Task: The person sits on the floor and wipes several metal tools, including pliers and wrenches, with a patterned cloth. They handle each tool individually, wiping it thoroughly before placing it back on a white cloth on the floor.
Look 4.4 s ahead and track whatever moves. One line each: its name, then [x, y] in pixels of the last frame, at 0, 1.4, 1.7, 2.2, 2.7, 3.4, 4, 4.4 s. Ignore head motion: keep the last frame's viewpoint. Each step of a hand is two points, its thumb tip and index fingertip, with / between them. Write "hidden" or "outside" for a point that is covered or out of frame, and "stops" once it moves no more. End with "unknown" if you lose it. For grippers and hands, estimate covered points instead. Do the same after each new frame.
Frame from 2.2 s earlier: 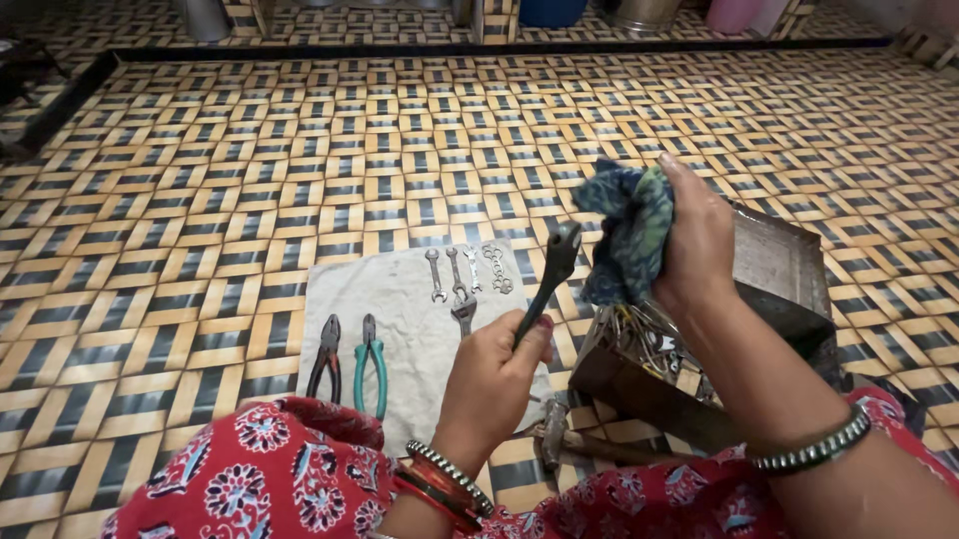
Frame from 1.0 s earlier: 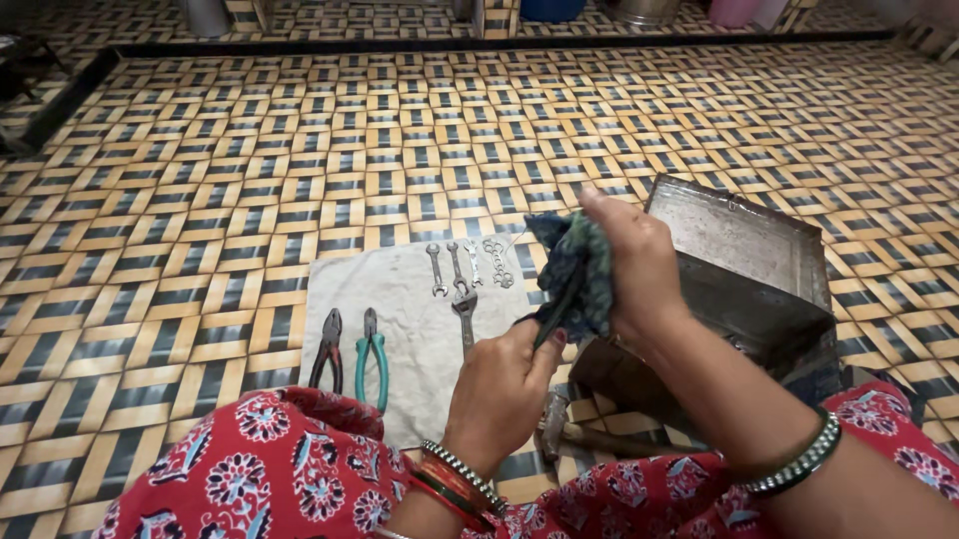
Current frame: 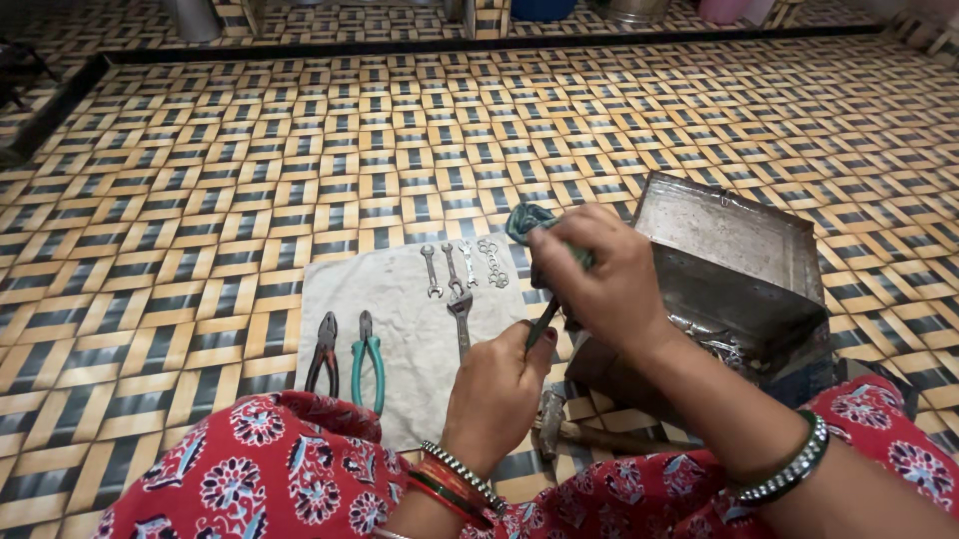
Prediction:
green adjustable wrench: [547, 314] [542, 320] [550, 321] [548, 322] [544, 324] [541, 326] [543, 326] [540, 289]
blue-green patterned cloth: [542, 240] [540, 250] [575, 286] [573, 285] [540, 254] [560, 288] [556, 279] [593, 251]
left hand: [550, 334]/[537, 360] [551, 341]/[533, 358] [556, 345]/[537, 363] [557, 346]/[539, 359] [554, 344]/[537, 360] [553, 349]/[538, 365] [553, 339]/[542, 363] [535, 310]/[545, 362]
right hand: [538, 236]/[547, 241] [537, 247]/[545, 250] [576, 207]/[566, 235] [580, 206]/[569, 224] [538, 243]/[548, 251] [551, 222]/[554, 245] [549, 219]/[558, 245] [642, 181]/[600, 193]

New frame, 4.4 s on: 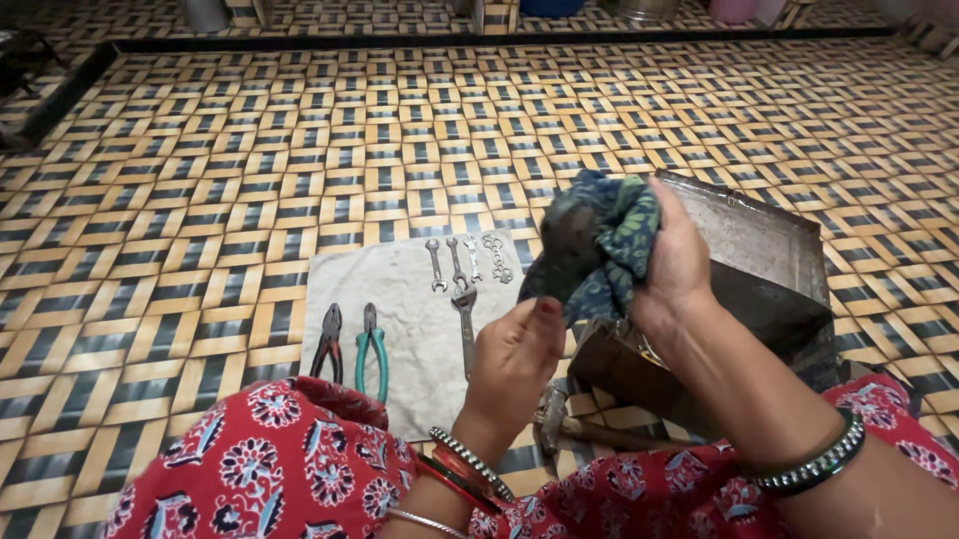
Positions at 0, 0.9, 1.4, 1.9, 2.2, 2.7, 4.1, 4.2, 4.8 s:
green adjustable wrench: [554, 277] [539, 230] [515, 248] [489, 257] [486, 251] [492, 218] [500, 243] [509, 235] [517, 256]
blue-green patterned cloth: [607, 243] [565, 289] [556, 300] [561, 330] [553, 308] [602, 257] [522, 241] [545, 236] [550, 269]
left hand: [550, 297]/[556, 349] [492, 234]/[474, 219] [521, 228]/[502, 205] [460, 204]/[457, 189] [461, 205]/[458, 196] [422, 206]/[417, 192] [487, 240]/[493, 227] [483, 234]/[488, 220] [515, 265]/[518, 250]
right hand: [658, 174]/[615, 185] [537, 251]/[528, 234] [523, 275]/[514, 261] [526, 341]/[524, 321] [518, 308]/[510, 288] [581, 214]/[573, 217] [522, 283]/[521, 203] [547, 274]/[540, 204] [536, 282]/[526, 225]

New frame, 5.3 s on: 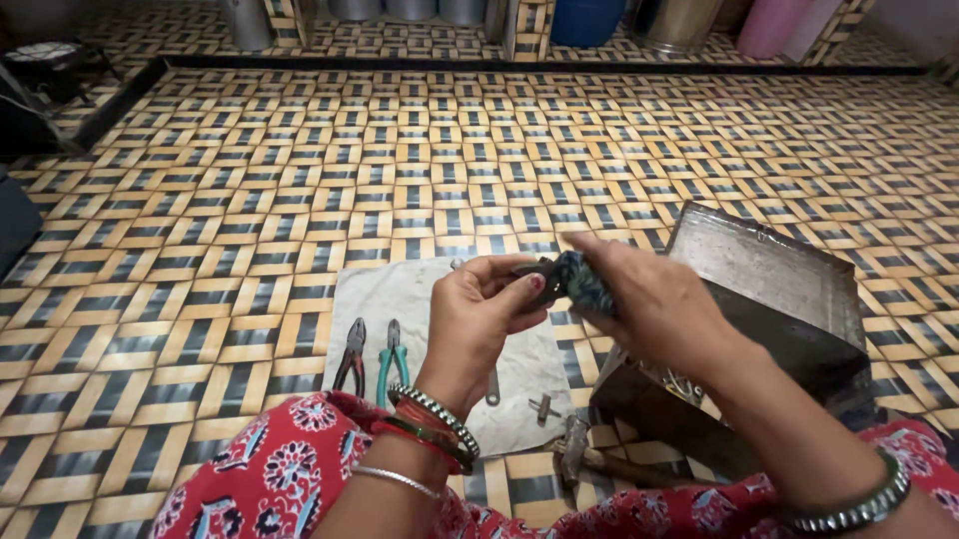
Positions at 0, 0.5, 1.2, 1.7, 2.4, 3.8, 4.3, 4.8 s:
green adjustable wrench: [551, 280] [563, 284] [568, 280] [583, 277] [551, 295] [567, 284] stops
blue-green patterned cloth: [586, 284] [599, 278] [612, 269] [617, 267] [571, 289] [591, 267] stops
left hand: [533, 277]/[538, 264] [535, 291]/[538, 277] [523, 286]/[524, 272] [534, 286]/[534, 271] [554, 297]/[553, 282] [531, 291]/[536, 279] [532, 285]/[536, 273] [540, 293]/[542, 277]
right hand: [587, 312]/[576, 236] [606, 282]/[598, 235] [623, 264]/[618, 238] [629, 260]/[630, 238] [582, 284]/[576, 252] [596, 263]/[604, 269] [586, 263]/[606, 267] [594, 266]/[608, 267]

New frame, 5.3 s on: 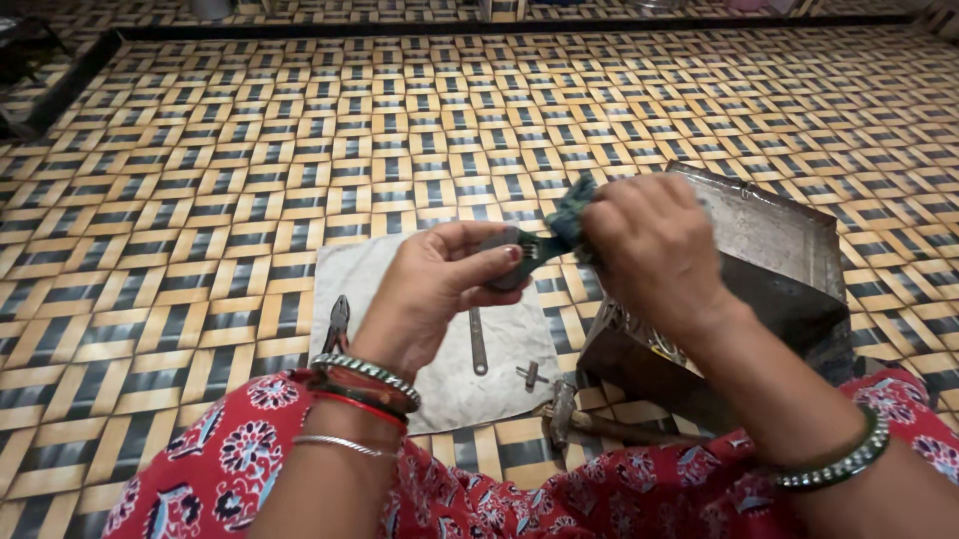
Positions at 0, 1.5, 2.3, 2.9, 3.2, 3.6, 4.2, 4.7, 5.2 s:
green adjustable wrench: [548, 247] [555, 220] [549, 236] [545, 247] [525, 253] [501, 262] [448, 207] [430, 300] [428, 352]
blue-green patterned cloth: [577, 217] [608, 184] [517, 247] [629, 263] [529, 244] [547, 269] [559, 340] [549, 362] [537, 425]
left hand: [508, 251]/[512, 235] [490, 230]/[497, 217] [521, 272]/[532, 256] [477, 249]/[481, 226] [502, 265]/[512, 245] [480, 256]/[486, 238] [488, 229]/[486, 197] [430, 245]/[424, 252] [436, 323]/[432, 331]
right hand: [574, 223]/[590, 222] [614, 207]/[622, 196] [516, 331]/[516, 221] [625, 273]/[631, 233] [534, 293]/[554, 203] [543, 316]/[536, 261] [547, 254]/[515, 293] [530, 370]/[550, 337] [486, 369]/[497, 372]

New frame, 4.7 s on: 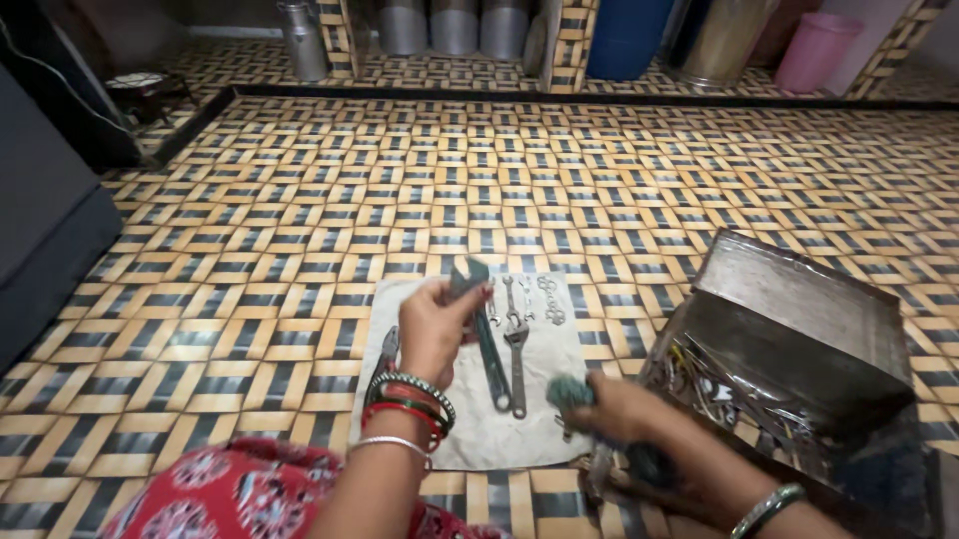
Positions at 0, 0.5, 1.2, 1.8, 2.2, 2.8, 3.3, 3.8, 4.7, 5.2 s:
green adjustable wrench: [485, 337] [472, 389] [459, 374] [444, 360] [438, 338] [438, 338] [438, 338] [438, 338] [449, 344] [451, 371]
blue-green patterned cloth: [587, 412] [604, 470] stops
red and black pliers: [387, 356] [387, 356] [387, 356] [375, 337] [378, 351] [377, 365] [377, 378] stops
teal-handled pliers: [419, 363] [419, 363] [419, 363] [419, 363] [421, 361] [423, 361] [431, 357] [428, 367] [423, 384] [422, 389]
left hand: [487, 288]/[480, 293] [480, 362]/[475, 370] [454, 372]/[458, 374] [385, 380]/[368, 367] [367, 396]/[353, 393] [368, 408]/[356, 407] [374, 393]/[363, 389] [416, 394]/[406, 389] [436, 402]/[422, 392] [438, 406]/[421, 395]
right hand: [568, 418]/[590, 387] [524, 414]/[533, 418] [465, 401]/[466, 399] [446, 385]/[458, 384] [419, 370]/[422, 364] [388, 399]/[405, 385] [408, 379]/[418, 375] [433, 380]/[442, 370] [448, 372]/[468, 362] [451, 400]/[469, 390]

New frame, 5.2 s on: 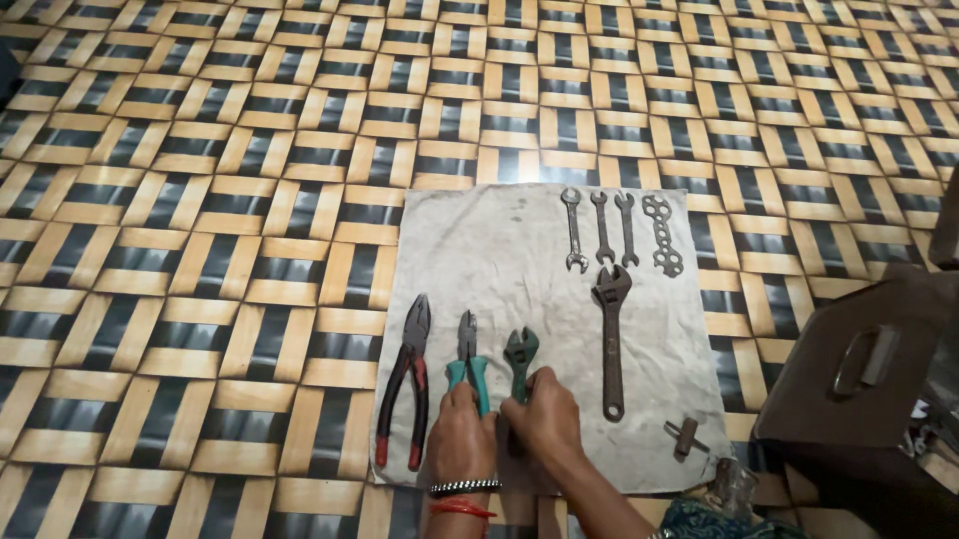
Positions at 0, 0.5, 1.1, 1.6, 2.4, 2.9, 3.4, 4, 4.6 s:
brown adjustable wrench: [611, 340] [611, 340] [612, 340] [576, 370] [558, 394] stops
small T-shaped socket wrench: [685, 439] [685, 439] [685, 439] [685, 439] [685, 439] [687, 432] [689, 427] [651, 456] [651, 456]
left hand: [493, 414]/[471, 399] [512, 410]/[494, 388] [512, 391]/[496, 390] [519, 395]/[497, 391] [524, 402]/[498, 388] [552, 421]/[546, 406] [671, 488]/[675, 475] outside [932, 474]/[913, 462]
right hand: [509, 401]/[533, 386] [554, 362]/[562, 357] [600, 352]/[621, 349] [566, 394]/[589, 389] [544, 414]/[570, 408] [650, 429]/[655, 411] [670, 473]/[667, 455] outside [950, 522]/[957, 509]

